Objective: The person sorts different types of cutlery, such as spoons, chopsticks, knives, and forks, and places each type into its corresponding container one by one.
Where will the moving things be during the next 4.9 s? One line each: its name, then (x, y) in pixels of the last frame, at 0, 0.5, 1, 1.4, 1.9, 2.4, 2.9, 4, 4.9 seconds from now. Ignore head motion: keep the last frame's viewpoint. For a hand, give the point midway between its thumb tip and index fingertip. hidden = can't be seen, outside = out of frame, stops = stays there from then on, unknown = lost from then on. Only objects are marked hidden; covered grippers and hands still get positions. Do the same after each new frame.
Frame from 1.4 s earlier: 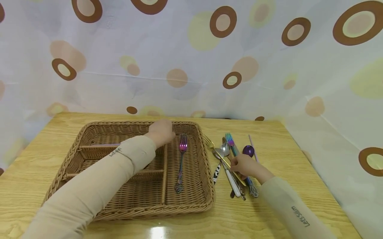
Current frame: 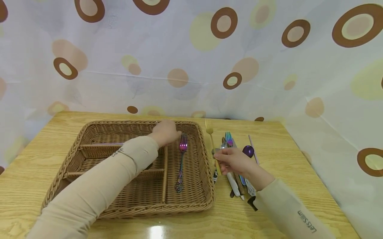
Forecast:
gold fork: (214, 147) (199, 150) (189, 156) (179, 161) (179, 168) (174, 169) stops
rainbow fork: (231, 145) (231, 145) (231, 145) (231, 145) (231, 145) (231, 145) (230, 158) (229, 156) (221, 148)
left hand: (183, 136) (198, 136) (196, 143) (188, 148) (188, 150) (186, 141) stops
right hand: (218, 156) (205, 159) (196, 162) (215, 149) (237, 155) (240, 166) (239, 164) (235, 157) (225, 152)

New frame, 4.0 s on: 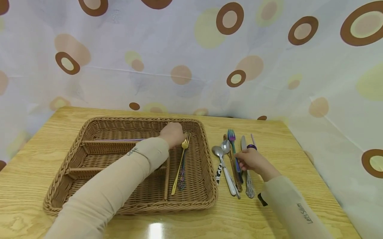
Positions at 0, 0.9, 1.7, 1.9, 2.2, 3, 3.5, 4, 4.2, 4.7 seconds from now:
rainbow fork: (235, 154) (227, 146) (210, 146) (200, 146) (192, 148) (186, 161) (184, 167) stops
blue fork: (241, 178) (241, 178) (241, 178) (241, 178) (241, 178) (241, 178) (241, 178) (241, 178) (241, 178) (237, 155)
left hand: (189, 139) (189, 137) (196, 131) (199, 133) (197, 137) (191, 147) (191, 145) (184, 136) stops
right hand: (238, 156) (228, 150) (210, 151) (203, 151) (197, 153) (216, 144) (229, 146) (241, 159) stops

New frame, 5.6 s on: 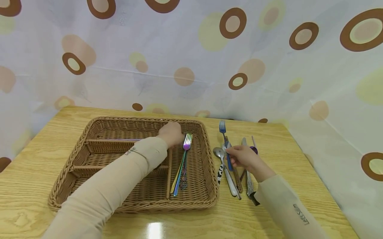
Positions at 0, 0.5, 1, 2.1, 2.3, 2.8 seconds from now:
blue fork: (226, 145) (218, 144) (211, 145) (195, 163) (194, 164) hidden
left hand: (185, 137) (194, 129) (209, 129) (198, 144) (197, 147) unknown
right hand: (228, 150) (219, 150) (212, 151) (216, 149) (218, 152) unknown

